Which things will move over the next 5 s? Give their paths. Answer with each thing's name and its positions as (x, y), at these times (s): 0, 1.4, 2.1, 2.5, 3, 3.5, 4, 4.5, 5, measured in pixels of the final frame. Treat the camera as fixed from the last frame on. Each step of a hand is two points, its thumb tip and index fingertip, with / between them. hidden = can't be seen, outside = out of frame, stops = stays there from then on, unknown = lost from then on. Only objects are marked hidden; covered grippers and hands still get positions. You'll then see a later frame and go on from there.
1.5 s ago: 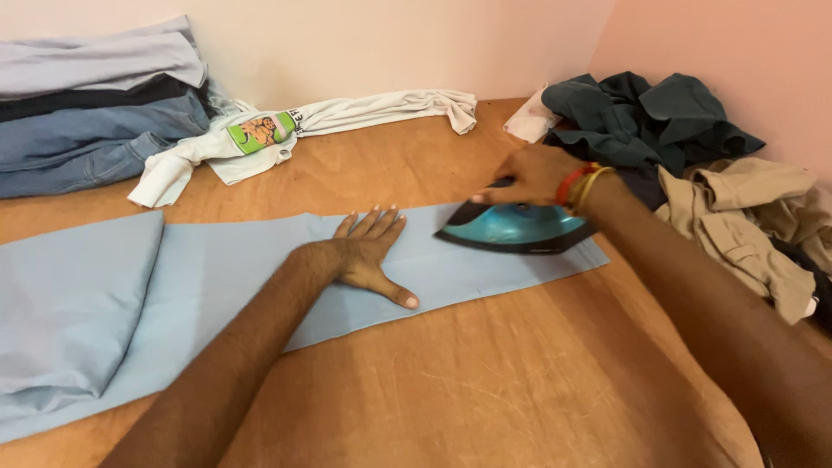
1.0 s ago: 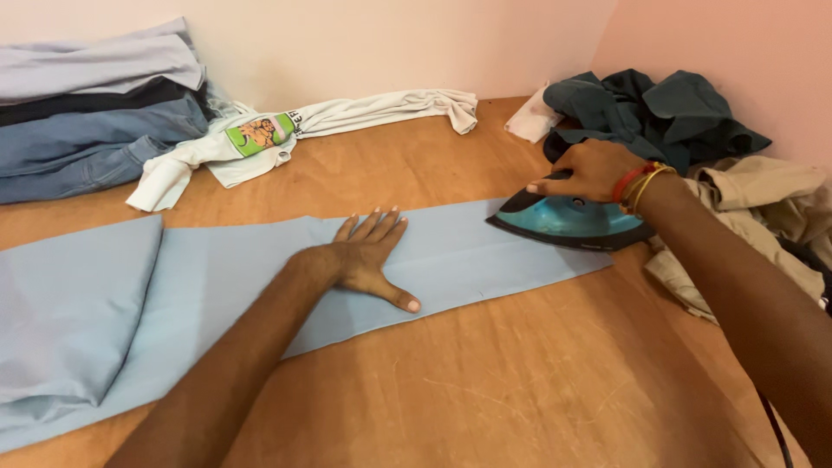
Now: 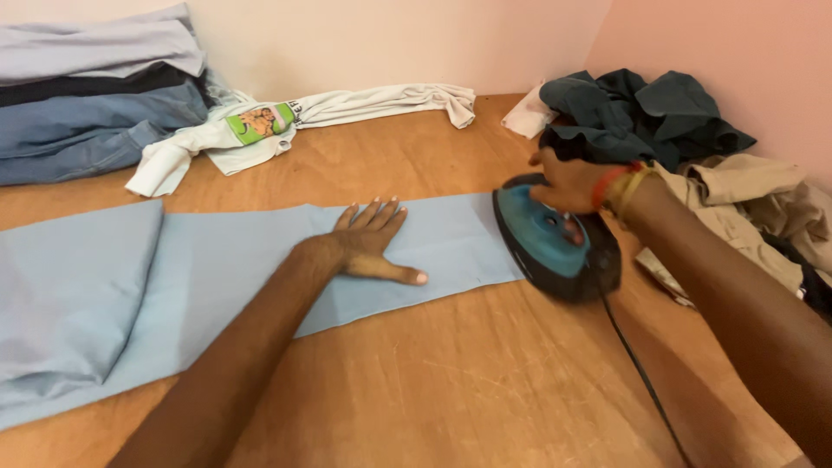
teal and black clothes iron: (554, 239) (511, 215) (498, 235) (488, 252) (465, 235) (465, 268) (410, 220) (433, 287) (399, 236)
left hand: (419, 286)/(401, 212) (418, 289)/(401, 211) (420, 293)/(404, 210) (427, 271)/(403, 208) (426, 287)/(393, 201) (379, 268)/(356, 216) (364, 273)/(338, 216) (364, 298)/(334, 220) (363, 297)/(342, 205)
right hand: (530, 184)/(533, 156) (487, 162)/(488, 156) (466, 182)/(463, 169) (458, 194)/(457, 182) (434, 179)/(434, 167) (433, 215)/(430, 197) (372, 162)/(380, 157) (395, 231)/(399, 212) (361, 173)/(370, 174)

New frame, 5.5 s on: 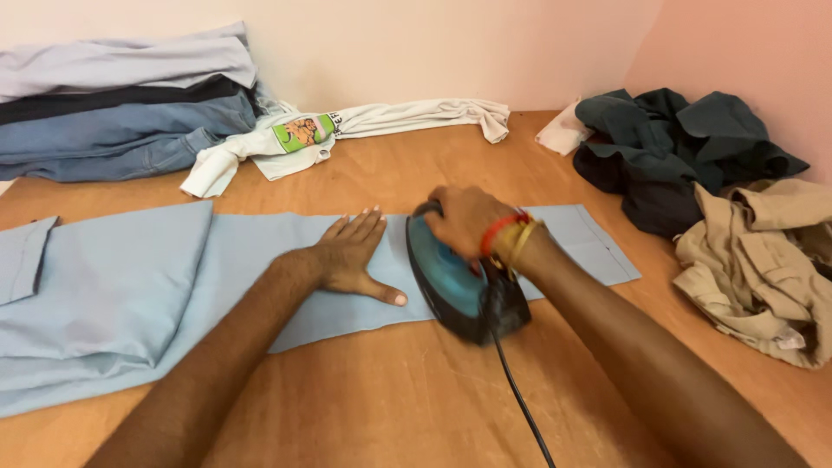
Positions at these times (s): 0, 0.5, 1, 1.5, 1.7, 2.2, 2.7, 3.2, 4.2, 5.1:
teal and black clothes iron: (464, 276) (474, 265) (578, 249) (563, 239) (526, 235) (463, 233) (535, 268) (570, 235) (511, 261) (461, 273)
left hand: (398, 307)/(381, 220) (406, 289)/(383, 220) (402, 290)/(380, 220) (405, 291)/(380, 220) (405, 291)/(380, 221) (406, 290)/(379, 218) (404, 290)/(378, 217) (403, 292)/(376, 220) (406, 289)/(378, 215) (397, 257)/(373, 205)
right hand: (425, 215)/(432, 206) (441, 205)/(446, 194) (555, 194)/(560, 181) (523, 213)/(515, 186) (482, 201)/(474, 175) (430, 185)/(434, 174) (490, 227)/(483, 201) (547, 193)/(546, 180) (471, 211)/(465, 201) (416, 230)/(406, 211)

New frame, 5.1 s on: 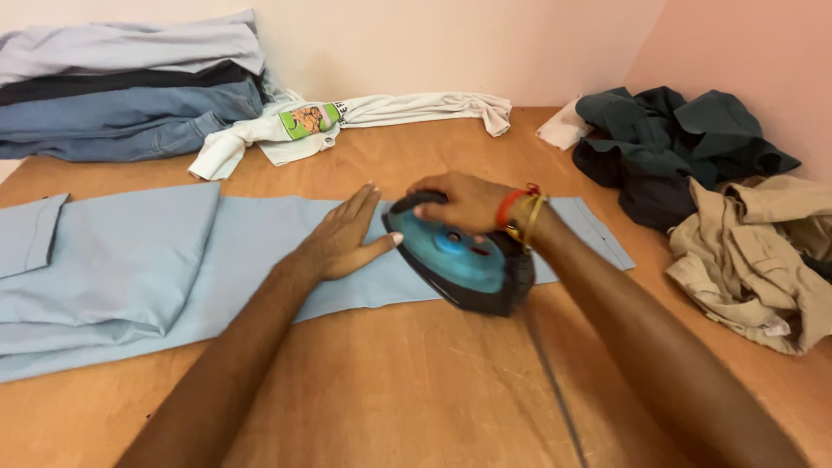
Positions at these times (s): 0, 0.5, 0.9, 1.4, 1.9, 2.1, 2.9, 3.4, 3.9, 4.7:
teal and black clothes iron: (459, 255) (506, 246) (439, 261) (581, 246) (445, 234) (433, 221) (491, 234) (483, 239) (559, 222) (583, 230)
left hand: (397, 240)/(374, 190) (382, 210)/(377, 188) (378, 217)/(380, 204) (389, 233)/(384, 203) (370, 203)/(369, 185) (374, 208)/(372, 188) (394, 238)/(384, 204) (391, 239)/(385, 206) (389, 238)/(383, 206) (527, 244)/(499, 198)
right hand: (416, 212)/(407, 194) (488, 247)/(445, 233) (417, 260)/(374, 251) (569, 244)/(529, 227) (409, 187)/(403, 176) (390, 166)/(394, 156) (454, 202)/(438, 183) (449, 188)/(450, 168) (529, 168)/(532, 155) (562, 176)/(564, 172)

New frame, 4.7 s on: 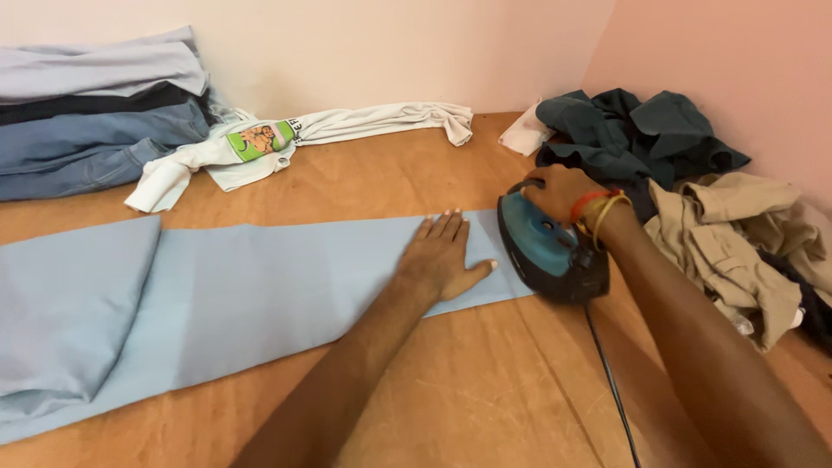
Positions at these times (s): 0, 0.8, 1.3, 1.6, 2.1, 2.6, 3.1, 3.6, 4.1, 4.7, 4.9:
teal and black clothes iron: (550, 244) (565, 272) (541, 236) (562, 290) (523, 229) (554, 283) (530, 241) (494, 268) (472, 261) (425, 243) (418, 243)
left hand: (494, 263)/(464, 215) (495, 268)/(465, 219) (495, 264)/(465, 217) (488, 263)/(467, 219) (478, 246)/(464, 213) (480, 244)/(462, 213) (477, 248)/(459, 214) (402, 293)/(384, 238) (402, 294)/(381, 240) (404, 285)/(364, 230) (371, 281)/(351, 231)
right hand: (526, 191)/(528, 185) (536, 216)/(538, 198) (520, 184)/(526, 182) (534, 234)/(533, 217) (489, 176)/(493, 169) (522, 228)/(521, 212) (506, 188)/(511, 181) (453, 213)/(454, 196) (428, 209)/(431, 193) (384, 189)/(390, 180) (373, 193)/(375, 180)

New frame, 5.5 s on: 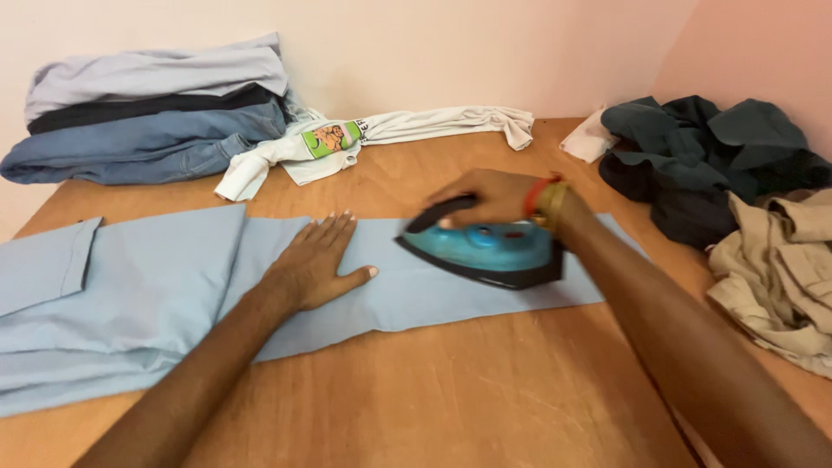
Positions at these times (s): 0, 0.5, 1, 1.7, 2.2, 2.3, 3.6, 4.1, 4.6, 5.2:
teal and black clothes iron: (485, 246) (436, 221) (567, 217) (478, 248) (567, 241) (520, 258) (514, 285) (410, 248) (437, 280) (429, 253)
left hand: (371, 273)/(349, 218) (371, 273)/(330, 215) (373, 271)/(335, 218) (373, 298)/(349, 221) (371, 295)/(346, 224) (364, 271)/(351, 222) (368, 263)/(355, 222) (377, 279)/(347, 212) (362, 258)/(353, 220) (368, 267)/(355, 216)
right hand: (444, 228)/(425, 206) (390, 203)/(403, 189) (531, 194)/(540, 191) (432, 240)/(443, 222) (525, 232)/(526, 219) (483, 252)/(488, 239) (478, 269)/(466, 256) (373, 183)/(366, 185) (394, 214)/(388, 213) (392, 184)/(388, 190)

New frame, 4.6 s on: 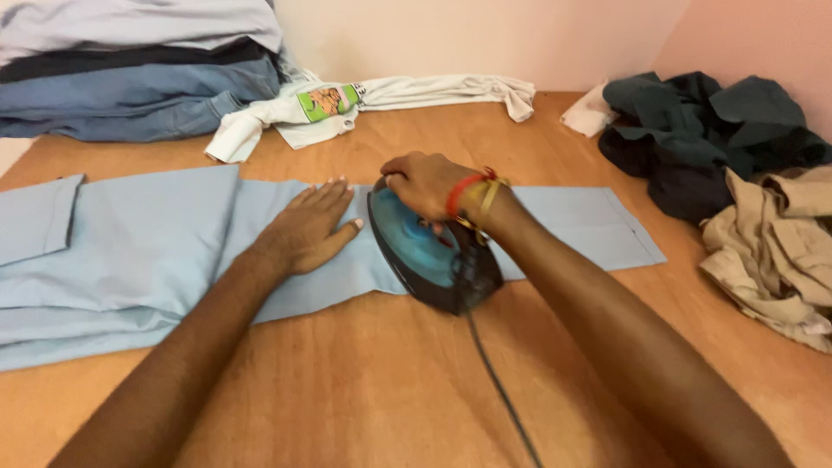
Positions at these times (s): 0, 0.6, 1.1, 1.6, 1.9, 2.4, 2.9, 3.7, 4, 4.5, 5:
teal and black clothes iron: (432, 247) (424, 221) (441, 246) (451, 223) (462, 225) (511, 224) (530, 237) (589, 219) (628, 254) (616, 233) (635, 216)
left hand: (357, 225)/(347, 187) (363, 234)/(350, 183) (366, 222)/(355, 188) (402, 239)/(391, 193) (402, 240)/(391, 194) (408, 240)/(394, 194) (473, 222)/(459, 188) (481, 228)/(461, 193) (483, 230)/(462, 195) (481, 229)/(460, 193) (490, 236)/(483, 202)
right hand: (391, 179)/(385, 178) (389, 150)/(384, 157) (404, 172)/(401, 178) (421, 151)/(418, 157) (432, 149)/(425, 161) (492, 153)/(479, 159) (510, 162)/(503, 170) (580, 147)/(568, 151) (617, 186)/(603, 181) (595, 164)/(590, 163) (622, 156)/(614, 152)

